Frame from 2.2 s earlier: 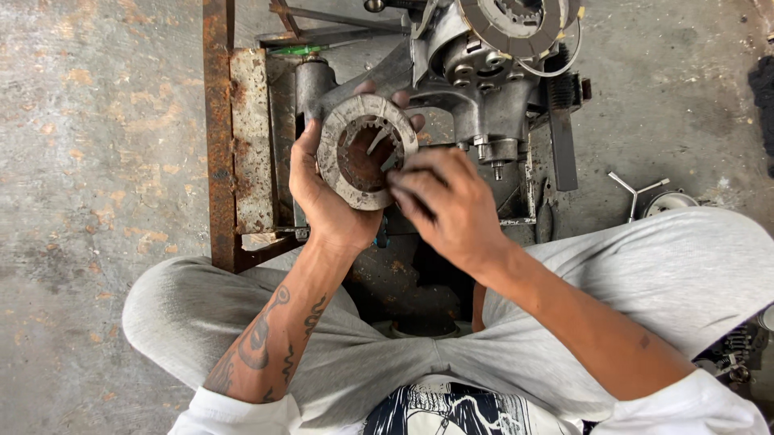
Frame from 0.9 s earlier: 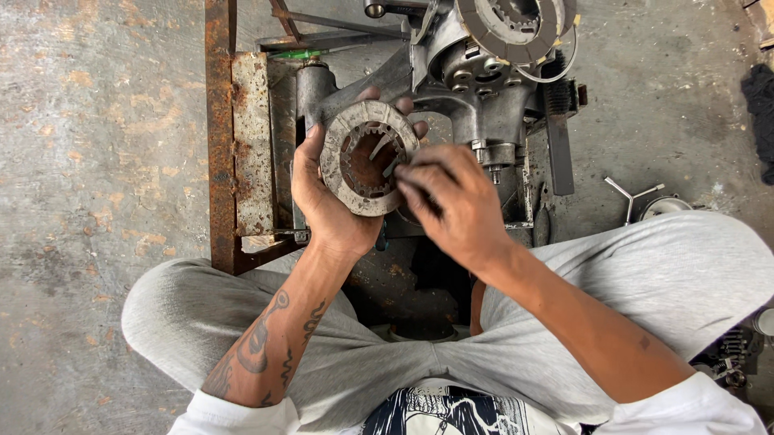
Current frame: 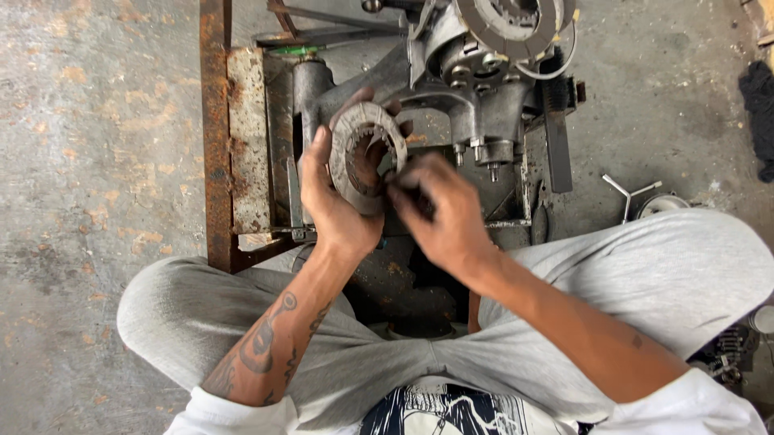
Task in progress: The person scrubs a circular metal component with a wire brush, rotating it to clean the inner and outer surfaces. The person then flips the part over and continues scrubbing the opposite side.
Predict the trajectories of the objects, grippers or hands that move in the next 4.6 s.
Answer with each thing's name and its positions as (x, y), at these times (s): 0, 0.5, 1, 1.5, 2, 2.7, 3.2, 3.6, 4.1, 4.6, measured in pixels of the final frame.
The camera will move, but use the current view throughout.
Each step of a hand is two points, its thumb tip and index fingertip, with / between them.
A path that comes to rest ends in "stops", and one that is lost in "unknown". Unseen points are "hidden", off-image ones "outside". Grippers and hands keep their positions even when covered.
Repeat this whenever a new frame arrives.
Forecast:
toothed metal clutch plate: (368, 158) (374, 163) (371, 166) (380, 170) (384, 174) (405, 181) stops
small dark abrasive scrap: (389, 179) (396, 174) (386, 197) (396, 172) (411, 158) (414, 149) (403, 160) hidden hidden hidden
left hand: (321, 134)/(368, 96) (343, 146)/(366, 98) (331, 145)/(363, 101) (336, 147)/(374, 101) (349, 148)/(386, 105) (384, 148)/(418, 120) (377, 149)/(411, 121) (373, 151)/(411, 123) (377, 150)/(401, 122) (380, 150)/(409, 124)
right hand: (396, 192)/(398, 191) (397, 176)/(402, 173) (388, 207)/(392, 203) (401, 185)/(410, 183) (414, 167)/(421, 169) (409, 160)/(421, 158) (403, 167)/(412, 159) (389, 215)/(392, 206) (400, 187)/(406, 187) (398, 190)/(401, 191)

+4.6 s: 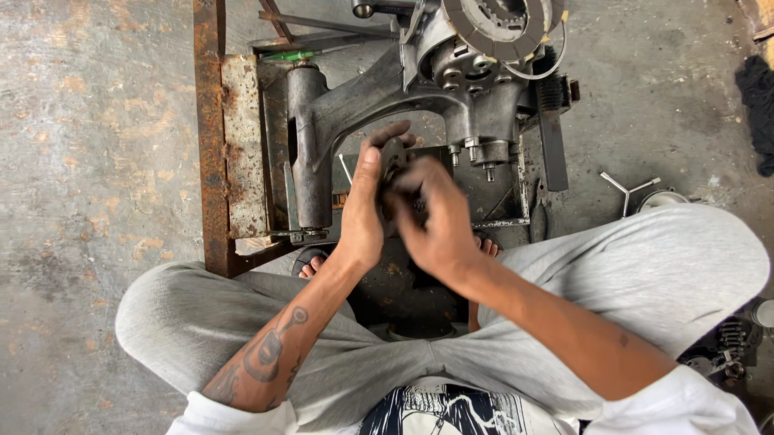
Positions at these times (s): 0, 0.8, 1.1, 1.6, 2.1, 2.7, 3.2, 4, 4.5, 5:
toothed metal clutch plate: (391, 185) (395, 179) (391, 176) (386, 176) (394, 176) (389, 175) (376, 176) (390, 186) (372, 173) (392, 190)
small dark abrasive scrap: hidden hidden hidden hidden hidden hidden (398, 159) (384, 188) (375, 207) hidden
left hand: (369, 152)/(399, 125) (383, 153)/(407, 122) (383, 150)/(405, 118) (363, 153)/(393, 120) (378, 152)/(402, 111) (374, 153)/(396, 112) (346, 148)/(375, 101) (371, 154)/(397, 117) (338, 149)/(367, 105) (374, 161)/(404, 122)
right hand: (390, 191)/(392, 193) (394, 160)/(398, 156) (392, 151)/(394, 153) (383, 208)/(381, 200) (386, 168)/(388, 167) (388, 155)/(392, 155) (396, 166)/(398, 169) (386, 183)/(390, 181) (372, 212)/(381, 209) (402, 161)/(403, 162)

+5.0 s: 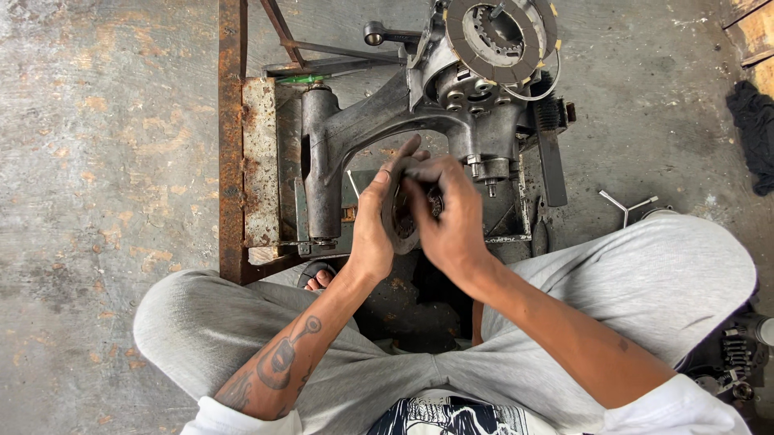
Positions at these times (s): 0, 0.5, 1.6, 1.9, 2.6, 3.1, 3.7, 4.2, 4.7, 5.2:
toothed metal clutch plate: (400, 205) (397, 201) (411, 198) (416, 192) (378, 177) (377, 174) (373, 174) (377, 180) stops
small dark abrasive scrap: hidden hidden hidden hidden (400, 197) (406, 184) (401, 197) (377, 230) stops
left hand: (384, 178)/(412, 142) (373, 172)/(404, 138) (382, 158)/(407, 140) (381, 174)/(416, 156) (342, 173)/(375, 115) (344, 169)/(374, 114) (339, 170)/(373, 114) (341, 173)/(378, 120) (347, 173)/(378, 124) (347, 169)/(381, 123)
right hand: (410, 178)/(411, 178) (400, 208)/(400, 206) (442, 161)/(440, 164) (471, 136)/(468, 141) (403, 205)/(408, 198) (407, 188)/(411, 182) (404, 204)/(408, 190) (381, 239)/(386, 226) stops

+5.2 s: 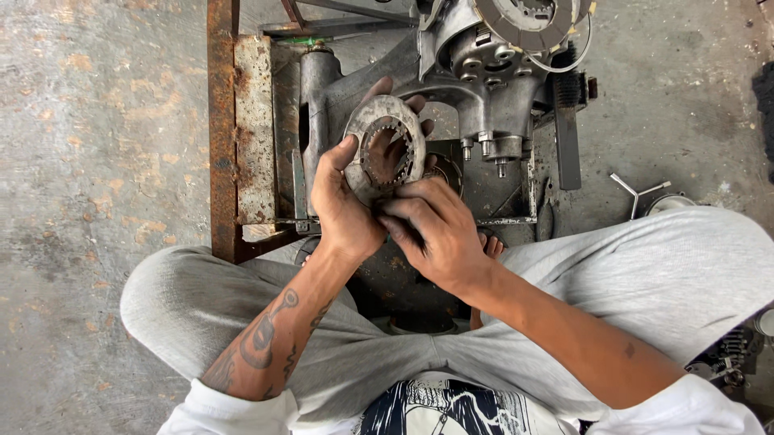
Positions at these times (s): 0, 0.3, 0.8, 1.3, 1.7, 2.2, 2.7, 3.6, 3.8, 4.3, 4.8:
toothed metal clutch plate: (385, 151) (380, 146) (377, 146) (382, 152) (409, 181) (409, 174) (406, 176) (396, 171) (400, 170) stops
small dark abrasive scrap: (379, 210) (384, 202) (414, 152) (404, 179) (405, 173) (408, 163) (410, 153) hidden hidden (391, 173) (400, 188)
left hand: (349, 139)/(388, 89) (339, 133)/(382, 80) (337, 135)/(377, 76) (338, 137)/(384, 81) (381, 154)/(425, 117) (379, 142)/(422, 112) (381, 142)/(422, 113) (368, 141)/(410, 110) (366, 138)/(414, 108) (366, 127)/(423, 112) (367, 132)/(418, 98)
right hand: (382, 219)/(386, 207) (388, 214)/(397, 201) (418, 162)/(425, 155) (407, 187)/(411, 180) (412, 160)/(416, 154) (413, 172)/(412, 162) (415, 157)/(413, 145) (389, 212)/(392, 205) (389, 215)/(389, 208) (396, 184)/(394, 174) (404, 191)/(402, 180)

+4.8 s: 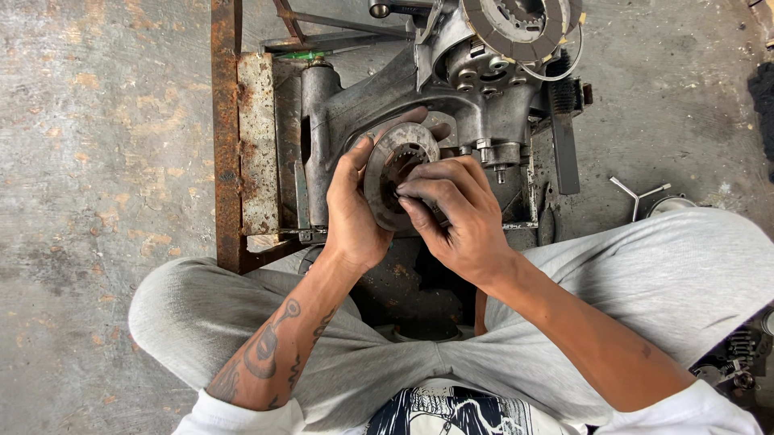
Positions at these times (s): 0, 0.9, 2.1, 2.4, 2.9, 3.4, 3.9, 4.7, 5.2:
toothed metal clutch plate: (402, 176) (397, 176) (391, 171) (390, 171) (378, 163) (372, 161) (376, 161) (400, 181) (403, 190)
small dark abrasive scrap: (399, 195) hidden (380, 214) (382, 209) (395, 185) (379, 205) (408, 162) (417, 148) hidden
left hand: (366, 141)/(415, 107) (355, 137)/(411, 117) (353, 136)/(400, 110) (349, 140)/(395, 110) (333, 132)/(387, 100) (315, 128)/(375, 98) (319, 130)/(380, 96) (345, 135)/(405, 114) (361, 140)/(423, 127)
right hand: (403, 198)/(401, 187) (391, 214)/(389, 205) (384, 222)/(383, 213) (384, 216)/(388, 208) (398, 192)/(403, 185) (382, 216)/(386, 203) (409, 172)/(416, 159) (426, 154)/(422, 146) (398, 187)/(398, 175)

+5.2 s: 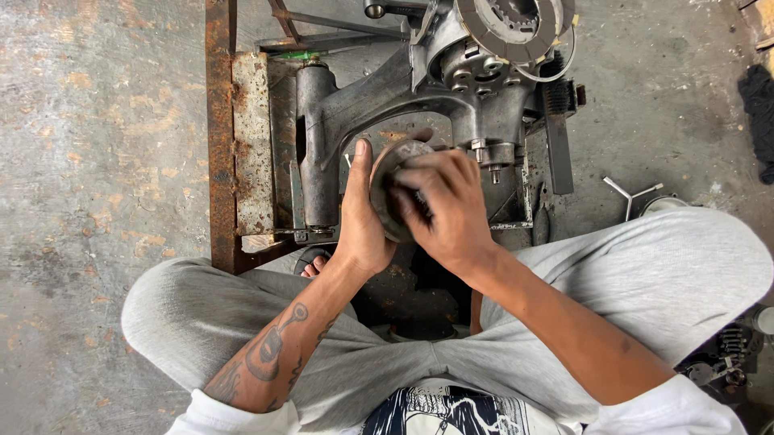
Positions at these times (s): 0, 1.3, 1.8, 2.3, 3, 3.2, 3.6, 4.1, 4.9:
toothed metal clutch plate: (402, 191) (369, 154) (378, 159) (380, 161) (384, 166) (370, 156) (353, 146) (384, 134) (388, 132)
small dark abrasive scrap: hidden hidden (436, 145) (408, 182) (404, 178) (428, 165) (409, 180) (429, 166) (441, 150)
left hand: (360, 141)/(422, 129) (294, 113)/(381, 88) (342, 124)/(387, 92) (343, 131)/(388, 97) (337, 129)/(392, 107) (311, 121)/(375, 91) (284, 125)/(339, 75) (359, 130)/(371, 109) (358, 134)/(359, 103)
right hand: (397, 188)/(397, 177) (404, 189)/(408, 173) (443, 147)/(437, 141) (416, 187)/(414, 179) (406, 185)/(411, 172) (441, 163)/(443, 156) (411, 190)/(413, 164) (426, 171)/(419, 168) (440, 155)/(431, 163)

